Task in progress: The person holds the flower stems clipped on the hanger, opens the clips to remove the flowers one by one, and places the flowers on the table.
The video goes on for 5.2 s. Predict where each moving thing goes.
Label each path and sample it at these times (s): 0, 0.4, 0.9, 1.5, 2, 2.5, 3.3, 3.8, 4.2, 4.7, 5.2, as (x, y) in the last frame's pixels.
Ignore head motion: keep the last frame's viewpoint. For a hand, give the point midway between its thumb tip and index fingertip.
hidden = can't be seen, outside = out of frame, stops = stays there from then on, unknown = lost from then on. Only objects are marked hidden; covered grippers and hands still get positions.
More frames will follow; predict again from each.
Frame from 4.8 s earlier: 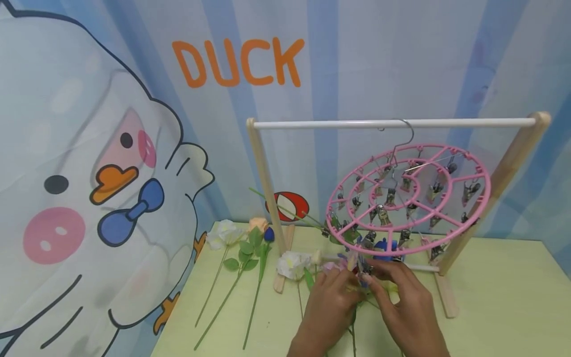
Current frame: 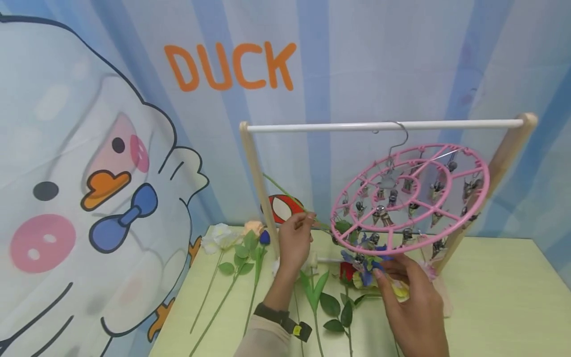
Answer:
pink round clip hanger: (408, 199) (409, 198) (406, 199) (395, 202) stops
blue rose with leafy stem: (348, 236) (345, 234) (341, 238) (330, 260) (333, 276) (341, 277) (325, 290) (320, 293) (323, 293) stops
left hand: (312, 211) (317, 209) (316, 212) (317, 225) (327, 241) (349, 270) (382, 326) (383, 328) (385, 328) (379, 316) (375, 314)
right hand: (375, 256) (377, 260) (373, 260) (378, 261) (396, 257) (423, 256) (496, 270) unknown

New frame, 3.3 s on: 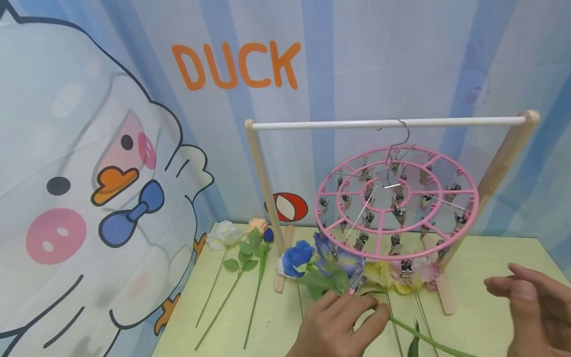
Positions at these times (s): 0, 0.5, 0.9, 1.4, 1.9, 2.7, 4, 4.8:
blue rose with leafy stem: (328, 285) (323, 288) (326, 289) (328, 290) (330, 289) (335, 287) (341, 279) (352, 284)
left hand: (384, 320) (385, 324) (388, 324) (382, 312) (378, 311) (378, 311) (359, 291) (344, 268)

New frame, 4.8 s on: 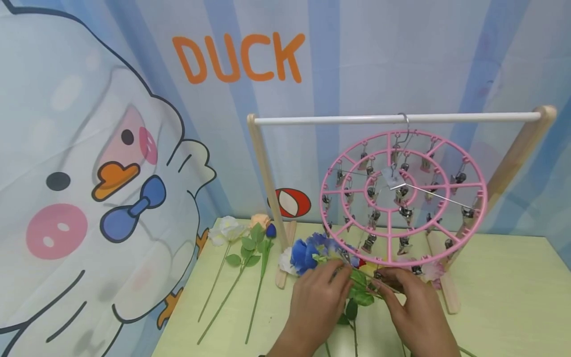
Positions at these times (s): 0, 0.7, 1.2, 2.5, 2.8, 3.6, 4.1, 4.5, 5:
blue rose with leafy stem: (355, 284) (357, 288) (354, 290) (364, 316) (379, 323) (426, 337) (447, 333) (460, 327) (492, 319)
left hand: (347, 268) (345, 269) (341, 274) (357, 305) (369, 310) (418, 316) (435, 309) (444, 305) (437, 301)
right hand: (368, 272) (365, 269) (369, 268) (372, 264) (377, 268) (420, 303) (443, 321) (456, 320) (494, 326)

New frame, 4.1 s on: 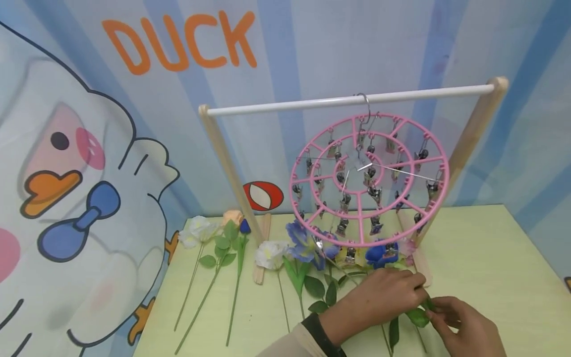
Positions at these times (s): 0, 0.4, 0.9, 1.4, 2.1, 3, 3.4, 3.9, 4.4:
blue rose with leafy stem: (419, 308) (430, 301) (458, 288) (459, 267) (440, 251) (434, 250) (433, 250) (432, 249) (424, 254)
left hand: (407, 288) (416, 282) (409, 280) (390, 280) (377, 280) (371, 279) (367, 279) (355, 277) (333, 271)
right hand: (416, 297) (427, 295) (462, 294) (460, 272) (440, 252) (432, 251) (432, 250) (431, 246) (413, 254)

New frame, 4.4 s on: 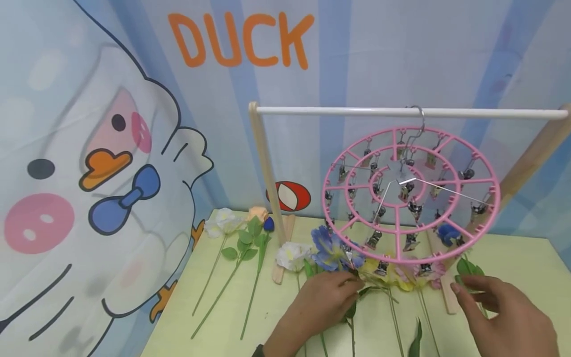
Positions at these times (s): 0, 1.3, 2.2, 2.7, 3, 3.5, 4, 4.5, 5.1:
purple-blue iris flower: (336, 251) (337, 253) (335, 247) (332, 251) (328, 253) (322, 262) (310, 261) stops
left hand: (357, 282) (325, 250) (340, 253) (339, 257) (338, 261) (335, 269) (335, 278) (334, 281) (338, 279)
right hand: (447, 276) (335, 286) (306, 286) (311, 285) (321, 281) (338, 276) (357, 268) (358, 265) (361, 264)

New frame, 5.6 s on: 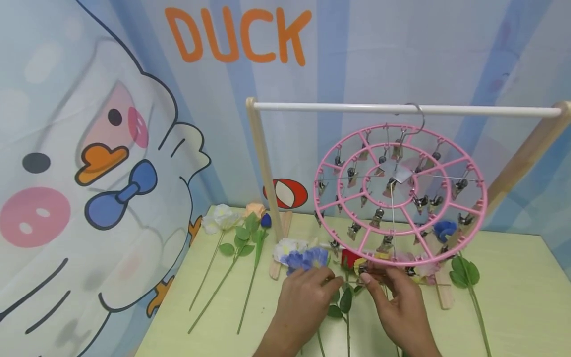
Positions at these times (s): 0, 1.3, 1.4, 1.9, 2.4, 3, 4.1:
purple-blue iris flower: (307, 260) (322, 267) (323, 267) (328, 267) (367, 288) (439, 289) (513, 251)
left hand: (334, 274) (343, 288) (344, 288) (349, 289) (351, 288) (348, 285) (344, 283)
right hand: (355, 261) (349, 290) (350, 293) (360, 296) (395, 304) (460, 308) (505, 278)

